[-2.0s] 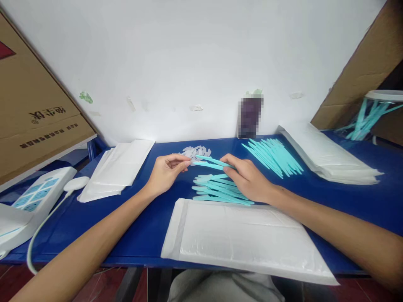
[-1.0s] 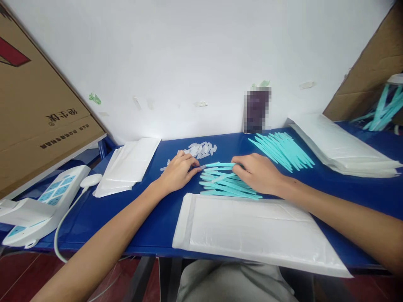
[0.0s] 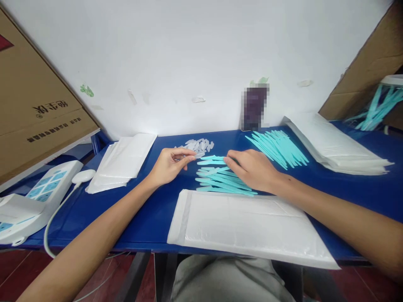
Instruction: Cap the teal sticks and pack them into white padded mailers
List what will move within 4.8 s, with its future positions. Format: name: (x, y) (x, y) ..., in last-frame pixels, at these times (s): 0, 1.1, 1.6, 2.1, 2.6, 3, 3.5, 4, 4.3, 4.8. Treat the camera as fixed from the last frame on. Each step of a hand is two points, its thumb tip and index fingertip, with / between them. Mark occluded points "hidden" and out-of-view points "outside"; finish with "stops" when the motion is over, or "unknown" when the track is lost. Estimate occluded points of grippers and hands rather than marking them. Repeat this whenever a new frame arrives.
white padded mailer: (247, 226) (247, 226) (247, 226) (247, 226) (247, 226) (247, 226) (257, 236) (232, 200) (218, 195) (208, 192)
bundle of teal sticks: (224, 181) (224, 181) (217, 181) (220, 176) (222, 175) (262, 129) (256, 139) (253, 139) (253, 140) (237, 153)
left hand: (198, 158)/(197, 156) (200, 157)/(202, 157) (207, 185)/(214, 161) (212, 184)/(215, 170) (219, 187)/(227, 161) (201, 180)/(197, 178) (199, 189)/(189, 192) (192, 149)/(189, 162) (182, 149)/(185, 156) (167, 134)/(193, 138)
right hand: (226, 158)/(235, 169) (227, 157)/(235, 167) (222, 171)/(227, 176) (225, 183)/(216, 166) (231, 177)/(229, 178) (236, 139)/(257, 144) (234, 141)/(245, 146) (232, 143)/(243, 148) (230, 145)/(245, 149) (215, 160)/(230, 167)

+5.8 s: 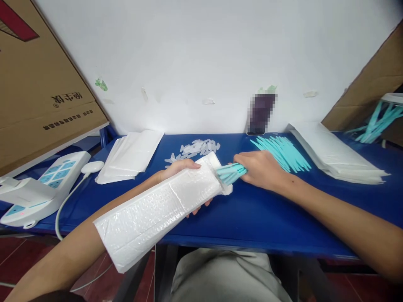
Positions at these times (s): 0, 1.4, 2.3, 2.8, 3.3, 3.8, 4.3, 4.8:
white padded mailer: (161, 210) (171, 215) (226, 127) (353, 104) (395, 97) (359, 154) (347, 155) (347, 155)
white padded mailer: (142, 151) (142, 151) (142, 151) (142, 151) (143, 151) (144, 147) (158, 126) (243, 209)
left hand: (200, 168)/(216, 195) (210, 185)/(216, 185) (200, 73)/(234, 94) (173, 129)/(171, 126) (162, 147)/(147, 135) (153, 142)/(142, 130) (165, 131)/(159, 115) (245, 229)/(260, 207)
right hand: (239, 168)/(241, 171) (212, 155)/(209, 159) (231, 81)/(234, 103) unknown

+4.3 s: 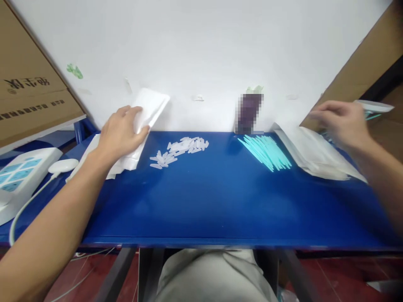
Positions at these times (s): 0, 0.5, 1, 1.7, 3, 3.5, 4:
white padded mailer: (140, 122) (229, 208) (228, 206) (229, 213) stops
bundle of teal sticks: hidden hidden (261, 151) (221, 160) (218, 166) (217, 165) (223, 163)
left hand: (150, 128)/(143, 109) (231, 228)/(246, 205) (227, 221)/(241, 205) (205, 160)/(193, 180) (198, 164)/(201, 160) (206, 177)/(209, 172) (208, 188)/(216, 177)
right hand: (310, 115)/(311, 119) (270, 133)/(274, 131) (252, 144)/(259, 146) (224, 163)/(216, 159) (224, 162)/(215, 149) (227, 168)/(217, 162) (232, 159)/(223, 158)

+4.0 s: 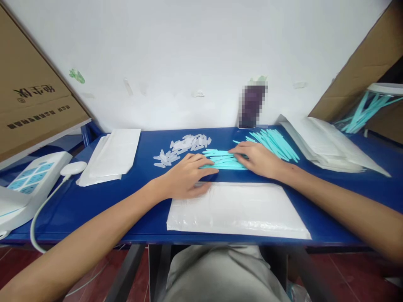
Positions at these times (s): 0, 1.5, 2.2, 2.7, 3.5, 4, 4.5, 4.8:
bundle of teal sticks: (225, 159) (219, 165) stops
left hand: (211, 185)/(219, 173) (206, 170)/(208, 167) (205, 169)/(207, 164) (206, 173)/(209, 166) (205, 167)/(210, 164) (203, 162)/(206, 165) (203, 171)/(206, 155) (205, 173)/(206, 157)
right hand: (235, 155)/(226, 154) (228, 172)/(223, 172) (228, 176)/(219, 173) (229, 170)/(218, 163) (228, 168)/(222, 163) (222, 173)/(212, 161) (227, 171)/(218, 163) (228, 170)/(217, 159)

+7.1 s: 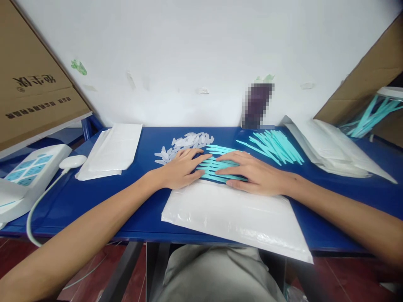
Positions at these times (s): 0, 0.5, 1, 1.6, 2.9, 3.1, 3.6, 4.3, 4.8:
left hand: (207, 172)/(214, 158) (207, 170)/(212, 156) (209, 172)/(211, 154) (210, 174)/(211, 154) (195, 155)/(194, 157) (180, 140)/(169, 154) (172, 150)/(166, 150) (166, 162)/(163, 157) (166, 165)/(160, 164)
right hand: (229, 184)/(214, 173) (229, 173)/(218, 164) (230, 166)/(222, 159) (229, 169)/(220, 158) (228, 183)/(216, 168) (227, 180)/(217, 170) (229, 179)/(218, 172) (231, 179)/(222, 180) (233, 179)/(226, 179)

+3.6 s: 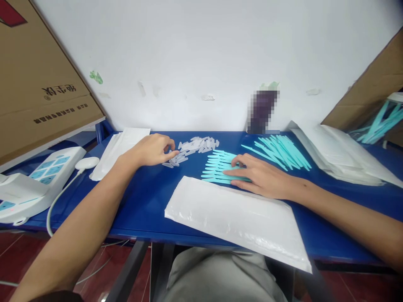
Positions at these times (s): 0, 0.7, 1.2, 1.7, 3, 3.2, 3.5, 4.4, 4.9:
small bunch of teal sticks: hidden (225, 182) (230, 183) (236, 160) (240, 156) (240, 155) (240, 157) (246, 164) (251, 156)
teal stick: hidden hidden hidden hidden (230, 162) (229, 161) (229, 165) (231, 170) (233, 183)
clear plastic cap: hidden (170, 159) (172, 157) (195, 155) (209, 159) (210, 159) (210, 164) (214, 177) (216, 186)
left hand: (179, 153)/(173, 153) (173, 165)/(170, 160) (173, 167)/(167, 167) (194, 158)/(191, 158) (211, 162)/(211, 158) (211, 162)/(212, 158) (211, 166)/(213, 164) (205, 162)/(208, 160) (188, 162)/(189, 162)
right hand: (234, 183)/(223, 175) (236, 183)/(227, 184) (238, 183)/(231, 183) (242, 168)/(233, 163) (240, 163)/(243, 163) (240, 163)/(244, 162) (241, 164)/(244, 162) (237, 170)/(242, 172) (243, 162)/(245, 175)

